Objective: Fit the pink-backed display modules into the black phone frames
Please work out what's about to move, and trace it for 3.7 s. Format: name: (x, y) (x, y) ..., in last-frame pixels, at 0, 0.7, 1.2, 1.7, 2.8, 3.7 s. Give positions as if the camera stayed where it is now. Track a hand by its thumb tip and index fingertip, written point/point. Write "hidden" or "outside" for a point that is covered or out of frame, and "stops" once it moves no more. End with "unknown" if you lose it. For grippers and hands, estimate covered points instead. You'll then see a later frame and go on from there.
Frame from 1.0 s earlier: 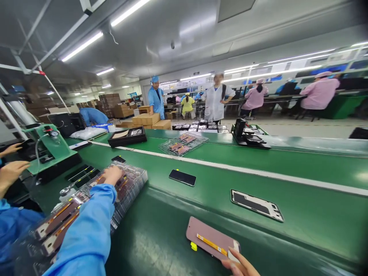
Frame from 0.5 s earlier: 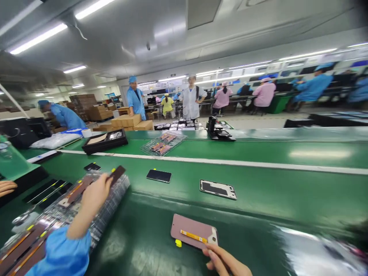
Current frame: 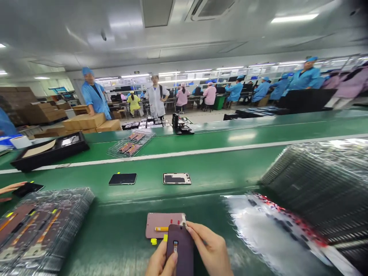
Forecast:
pink-backed display module: (180, 250) (186, 260) (180, 253) (171, 236) (204, 237) (211, 236)
black phone frame with silver interior: (177, 179) (177, 179) (177, 179) (177, 179) (177, 179) (132, 187)
tinted protective film: (180, 250) (186, 260) (182, 261) hidden hidden hidden
right hand: (190, 231)/(183, 227) (190, 235)/(183, 234) (181, 258)/(175, 259) unknown

